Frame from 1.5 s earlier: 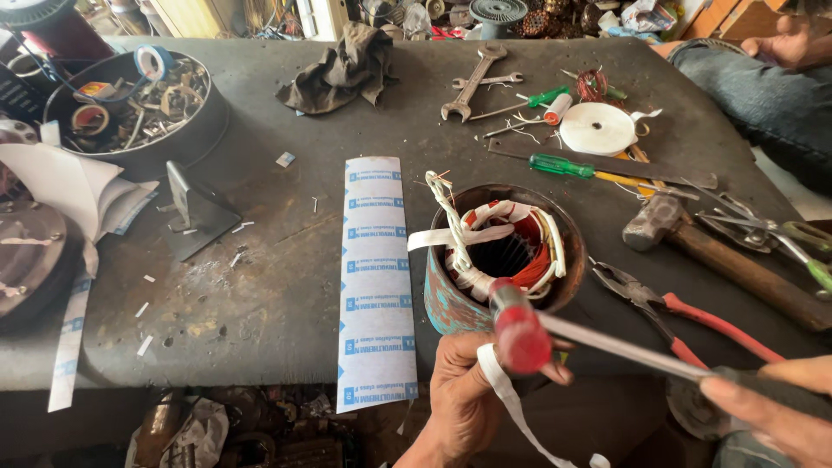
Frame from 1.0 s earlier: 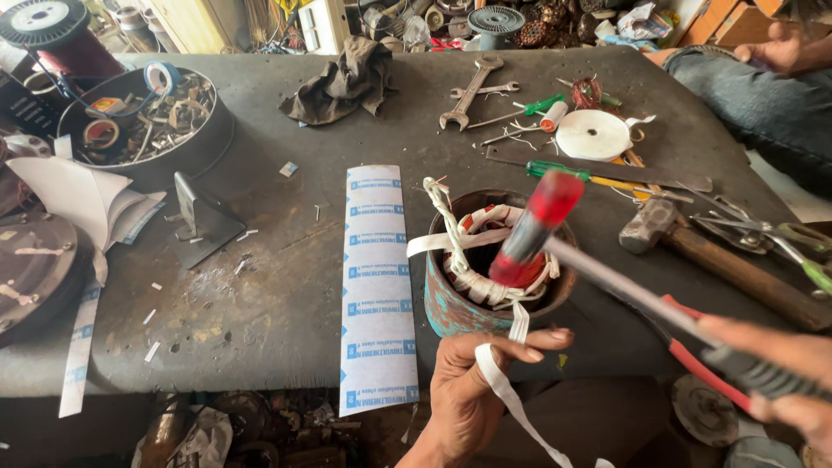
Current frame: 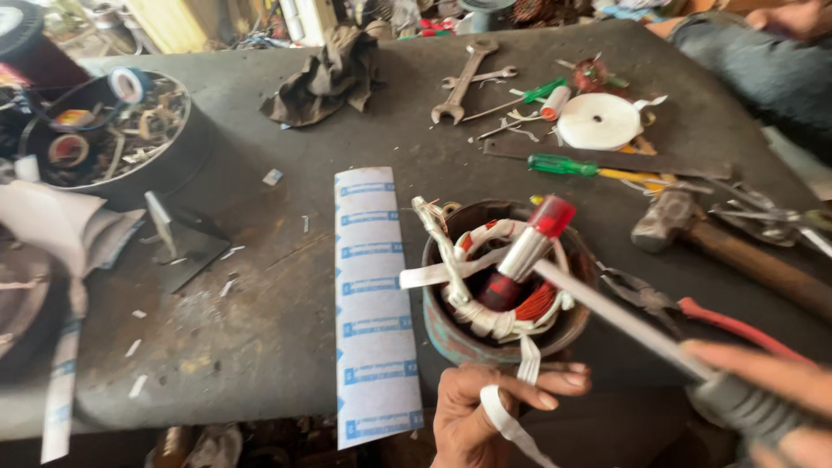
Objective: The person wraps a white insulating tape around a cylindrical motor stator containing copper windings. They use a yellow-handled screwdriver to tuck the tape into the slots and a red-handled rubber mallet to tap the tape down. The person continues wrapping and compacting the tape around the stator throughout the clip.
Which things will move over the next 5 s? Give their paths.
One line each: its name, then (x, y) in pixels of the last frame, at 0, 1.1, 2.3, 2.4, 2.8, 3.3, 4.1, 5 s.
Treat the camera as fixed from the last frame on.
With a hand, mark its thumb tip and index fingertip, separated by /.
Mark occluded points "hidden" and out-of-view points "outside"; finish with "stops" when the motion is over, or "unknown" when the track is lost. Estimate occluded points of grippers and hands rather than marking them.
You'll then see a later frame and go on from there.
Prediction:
red-tipped mallet with black grip: (663, 346) (593, 261) (710, 254) (651, 341) (680, 293) (705, 329) (692, 343) (797, 327)
long strip of white tape: (501, 413) (479, 348) (514, 383) (513, 384) (510, 377) (507, 382) (515, 393) (634, 328)
left hand: (502, 391)/(546, 395) (484, 344)/(508, 359) (509, 361)/(553, 370) (509, 361)/(554, 371) (506, 363)/(552, 372) (504, 359)/(550, 370) (505, 362)/(548, 370) (614, 247)/(588, 249)
right hand: (767, 411)/(710, 343) (391, 379)/(348, 298) (799, 387)/(723, 314) (788, 399)/(717, 327) (819, 372)/(761, 304) (797, 433)/(775, 337) (784, 426)/(763, 355) (593, 329)/(674, 203)

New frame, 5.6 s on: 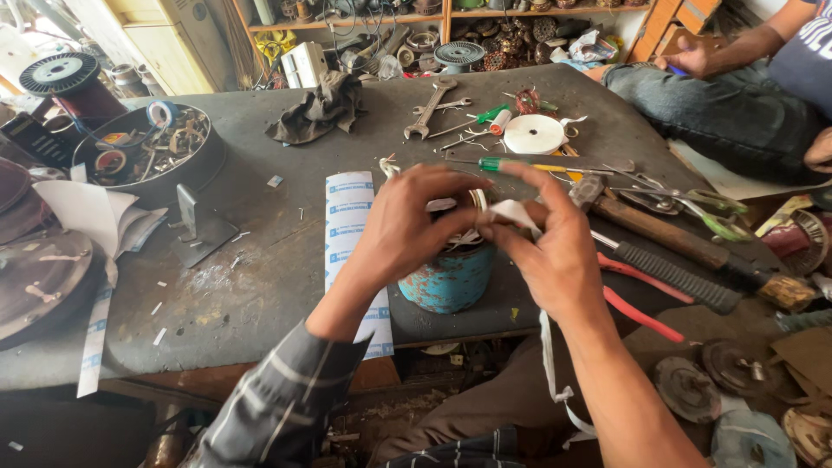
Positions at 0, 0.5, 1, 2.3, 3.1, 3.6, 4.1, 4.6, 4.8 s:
long strip of white tape: (520, 218) (516, 230) (476, 201) (459, 189) (469, 190) (461, 191) (482, 200) (450, 185) (452, 184)
left hand: (475, 219)/(483, 184) (463, 247)/(460, 186) (474, 256)/(420, 166) (462, 259)/(431, 148) (399, 197)/(353, 114) (428, 268)/(381, 218) (460, 257)/(396, 198) (471, 249)/(395, 184) (468, 251)/(400, 171)
right hand: (479, 231)/(496, 172) (490, 233)/(488, 224) (462, 211)/(466, 196) (454, 211)/(456, 195) (460, 214)/(464, 197) (460, 207)/(464, 196) (469, 215)/(466, 200) (449, 200)/(454, 172) (451, 199)/(456, 172)

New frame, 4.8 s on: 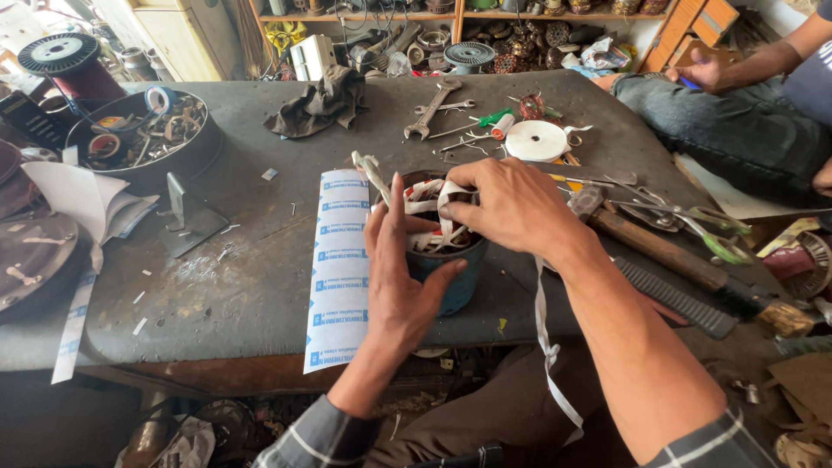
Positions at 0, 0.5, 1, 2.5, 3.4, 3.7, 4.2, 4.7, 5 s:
long strip of white tape: (450, 195) (450, 200) (448, 190) (457, 199) (447, 192) (452, 191) (580, 288) (551, 301) (558, 399)
left hand: (461, 266)/(393, 179) (432, 248)/(397, 122) (430, 237)/(406, 126) (427, 239)/(395, 152) (421, 235)/(390, 159) (432, 228)/(392, 153) (425, 219)/(390, 160) (410, 236)/(370, 177) (420, 253)/(417, 210)
right hand: (447, 210)/(456, 183) (441, 216)/(449, 197) (439, 206)/(446, 195) (440, 211)/(449, 195) (440, 206)/(445, 189) (441, 213)/(446, 191) (702, 349)/(700, 324) (789, 407)/(780, 382) (765, 433)/(747, 392)

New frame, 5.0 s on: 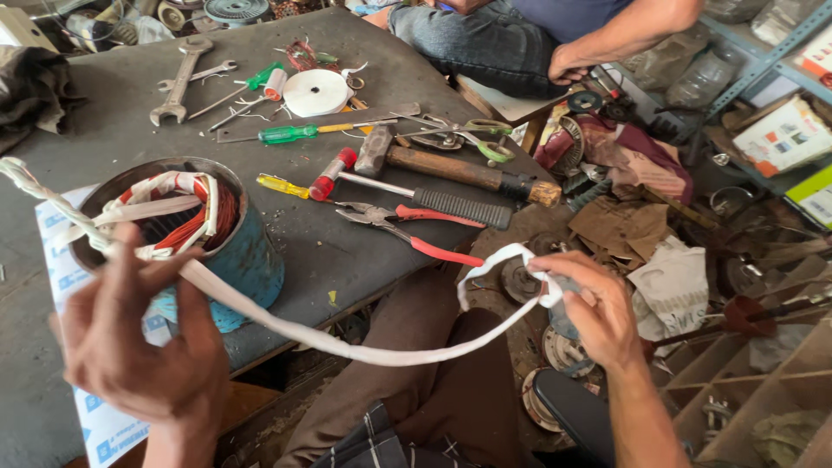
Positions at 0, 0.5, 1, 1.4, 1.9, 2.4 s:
long strip of white tape: (390, 358) (328, 416) (320, 382) (333, 385) (338, 355) (299, 351)
left hand: (175, 273)/(123, 226) (248, 301)/(231, 245) (272, 293)/(260, 283) (274, 298)/(263, 288) (232, 302)/(199, 266) (133, 275)/(48, 250)
right hand: (558, 294)/(538, 269) (436, 298)/(423, 288) (384, 283)/(378, 269) (303, 286)/(287, 267) (284, 197)/(272, 169) (262, 197)/(247, 169)

